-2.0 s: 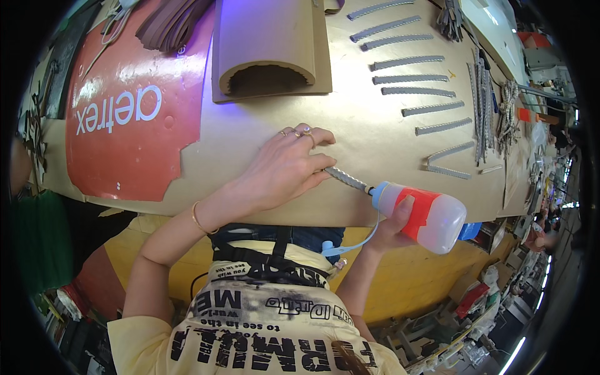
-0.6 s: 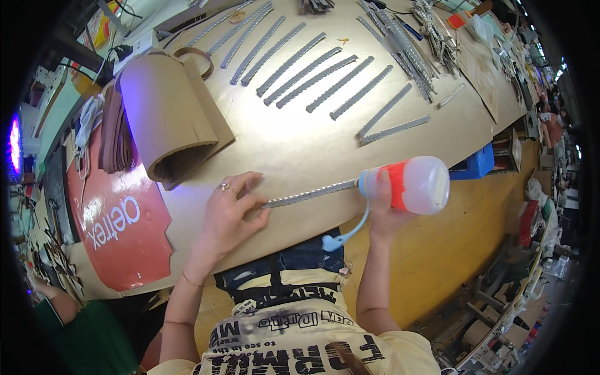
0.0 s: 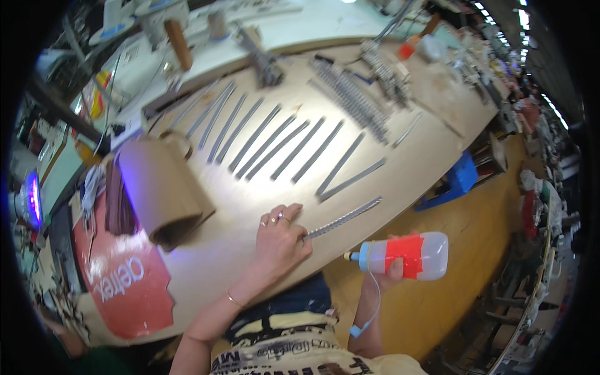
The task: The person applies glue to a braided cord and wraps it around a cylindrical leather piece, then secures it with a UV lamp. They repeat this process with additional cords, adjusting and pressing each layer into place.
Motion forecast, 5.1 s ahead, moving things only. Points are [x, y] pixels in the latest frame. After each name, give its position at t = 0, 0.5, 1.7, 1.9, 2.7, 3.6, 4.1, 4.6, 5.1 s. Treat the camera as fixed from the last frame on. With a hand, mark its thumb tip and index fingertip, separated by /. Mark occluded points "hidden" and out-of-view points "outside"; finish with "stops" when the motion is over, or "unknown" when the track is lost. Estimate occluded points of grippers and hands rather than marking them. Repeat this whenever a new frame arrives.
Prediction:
glue bottle with red label and blue cap: [405, 256] [418, 239] hidden hidden [294, 189] [250, 239] [206, 268] [168, 269] [191, 267]
silver braided cord: [344, 218] [383, 195] hidden hidden [370, 192] stops
left hand: [304, 240]/[300, 237] [341, 223]/[332, 211] [205, 256]/[197, 258] [207, 261]/[199, 261] [245, 282]/[210, 267] [264, 259]/[206, 212] [220, 287]/[182, 235] [172, 290]/[190, 222] [198, 272]/[206, 248]
right hand: [392, 261]/[409, 232] [432, 244]/[420, 229] [97, 193]/[116, 204] [135, 150]/[146, 172] [303, 161]/[278, 171] [226, 277]/[220, 225] [195, 300]/[190, 232] [183, 290]/[161, 233] [199, 241]/[179, 221]

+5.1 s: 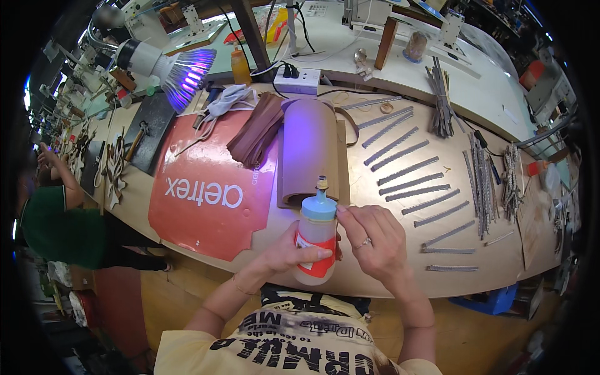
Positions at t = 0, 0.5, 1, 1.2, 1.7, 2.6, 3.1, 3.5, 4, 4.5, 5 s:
glue bottle with red label and blue cap: [316, 242] [329, 242] [330, 245] [321, 240] [334, 230] [334, 231] [265, 210] [146, 179] [143, 186] [198, 219] [140, 196]
left hand: [327, 252]/[336, 234] [345, 249]/[347, 236] [348, 254]/[350, 240] [331, 239]/[344, 222] [352, 236]/[348, 210] [340, 240]/[335, 197] [232, 195]/[255, 195] [158, 175]/[142, 178] [145, 195]/[130, 190] [174, 201]/[175, 195] [157, 194]/[143, 195]
right hand: [345, 230]/[344, 206] [363, 222]/[361, 204] [367, 226]/[368, 208] [359, 245]/[364, 236] [364, 218]/[357, 190] [372, 252]/[379, 245] [328, 277]/[334, 275] [443, 228]/[443, 228] [434, 226]/[437, 224] [341, 242]/[338, 225] [406, 233]/[409, 224]

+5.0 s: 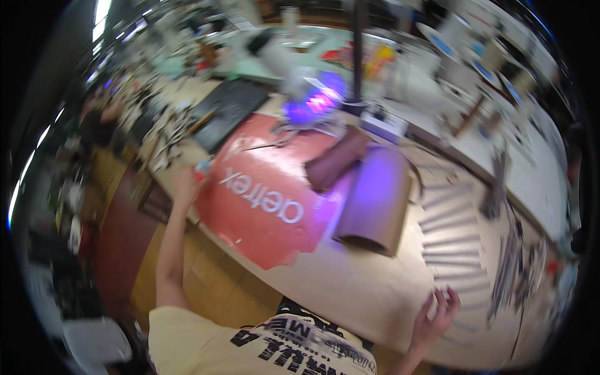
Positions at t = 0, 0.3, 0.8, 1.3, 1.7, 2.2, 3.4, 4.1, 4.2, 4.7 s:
left hand: [209, 176]/[194, 172] [209, 179]/[197, 166] [201, 178]/[196, 161] [177, 200]/[187, 193] [258, 185]/[267, 175] [368, 153]/[371, 143] [327, 142]/[329, 137] [332, 142]/[336, 136] [333, 142]/[337, 136] [332, 148]/[338, 141]
right hand: [431, 297]/[438, 290] [450, 285]/[455, 281] [453, 277]/[458, 270] [450, 270]/[454, 264] [441, 264]/[445, 257] [411, 222]/[416, 213] [356, 153]/[359, 146] [347, 138]/[348, 140] [348, 138]/[348, 140] [346, 143]/[345, 145]

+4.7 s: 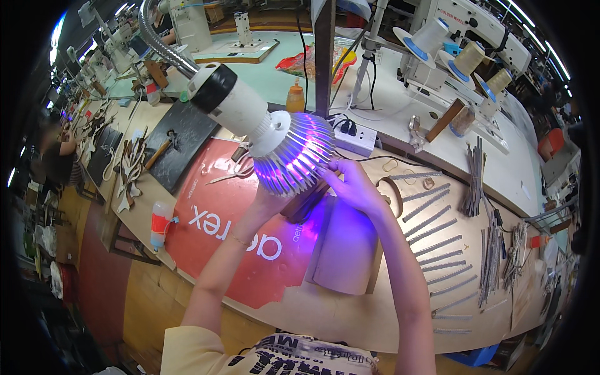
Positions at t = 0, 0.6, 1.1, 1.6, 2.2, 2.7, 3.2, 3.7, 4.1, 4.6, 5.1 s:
silver braided cord: [452, 331] [452, 331] [452, 331] [452, 331] [452, 331] [451, 330] [434, 331] [409, 259] [362, 199] [383, 222] [371, 207]
tan curved leather form: [348, 244] [348, 244] [348, 244] [348, 244] [348, 244] [348, 238] [350, 258] [355, 251] [355, 256] stops
brown leather strip: hidden [164, 216] [369, 306] [358, 248] [361, 260] stops
bundle of brown leather strips: [307, 197] [305, 182] [307, 189] stops
left hand: [302, 173]/[308, 166] [141, 214]/[139, 210] [322, 294]/[326, 291] [323, 235]/[325, 234] [305, 246]/[300, 230] [312, 274]/[329, 266] [318, 296]/[335, 298] [337, 300]/[353, 296] [341, 283]/[332, 245] [346, 235]/[349, 228] [347, 209]/[356, 206]
right hand: [319, 170]/[317, 171] [340, 159]/[341, 159] [369, 257]/[344, 224] [391, 251]/[388, 249] [432, 298]/[434, 295] [438, 340]/[444, 330] [428, 335]/[433, 326] [406, 251]/[400, 244] [371, 167]/[363, 165] [428, 212]/[419, 205] [389, 211]/[397, 192]

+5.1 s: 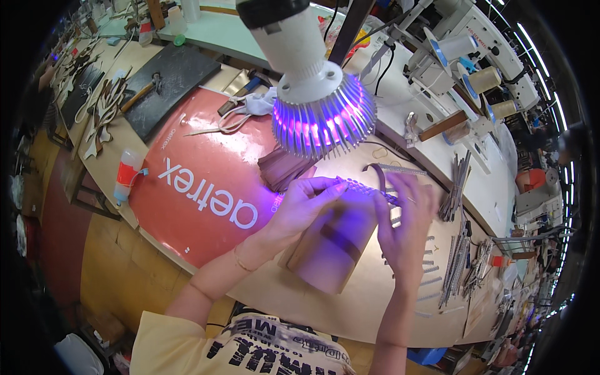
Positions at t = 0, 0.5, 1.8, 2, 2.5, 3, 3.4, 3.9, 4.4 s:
silver braided cord: [368, 190] [367, 193] [324, 169] [326, 170] [359, 236] [383, 279] [373, 269] [403, 238] [345, 224]
brown leather strip: [341, 242] [341, 242] [341, 242] [341, 242] [341, 242] [342, 246] [340, 247] [353, 226] [353, 224]
left hand: [342, 187]/[349, 187] [317, 231]/[315, 215] [314, 200]/[320, 189] [314, 201]/[320, 191] [336, 234]/[350, 225] [322, 236]/[325, 222] [321, 228]/[320, 226] [334, 216]/[333, 207] [330, 219]/[331, 201]
right hand: [384, 199]/[396, 181] [373, 192]/[372, 204] [332, 111]/[326, 125] [337, 113]/[329, 124] [368, 239]/[380, 213] [367, 268]/[373, 259] [353, 268]/[363, 262] [394, 244]/[400, 242] [357, 228]/[356, 235]

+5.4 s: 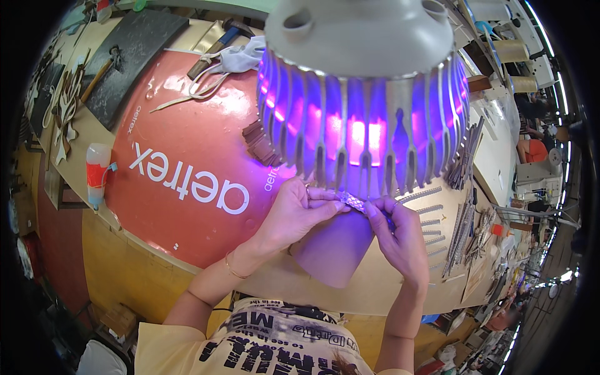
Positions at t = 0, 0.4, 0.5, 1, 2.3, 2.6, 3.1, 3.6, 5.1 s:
silver braided cord: [352, 202] [352, 202] [352, 202] [347, 200] [351, 203] [352, 203] [360, 209] [358, 211] [371, 212]
brown leather strip: [357, 209] [355, 207] [354, 208] [351, 207] [352, 209] [354, 209] [364, 215] [366, 217] [386, 221]
left hand: [336, 203]/[337, 177] [336, 198]/[336, 177] [337, 194]/[336, 176] [332, 191]/[332, 177] [319, 203]/[324, 190] [325, 222]/[335, 195] [323, 222]/[336, 199] [321, 223]/[335, 202] [344, 245]/[358, 207]
right hand: [368, 206]/[367, 213] [366, 206]/[367, 212] [366, 207]/[367, 211] [361, 207]/[364, 207] [368, 207]/[370, 213] [368, 206]/[370, 211] [378, 216]/[381, 222] [380, 219]/[381, 225] [385, 217]/[379, 219]

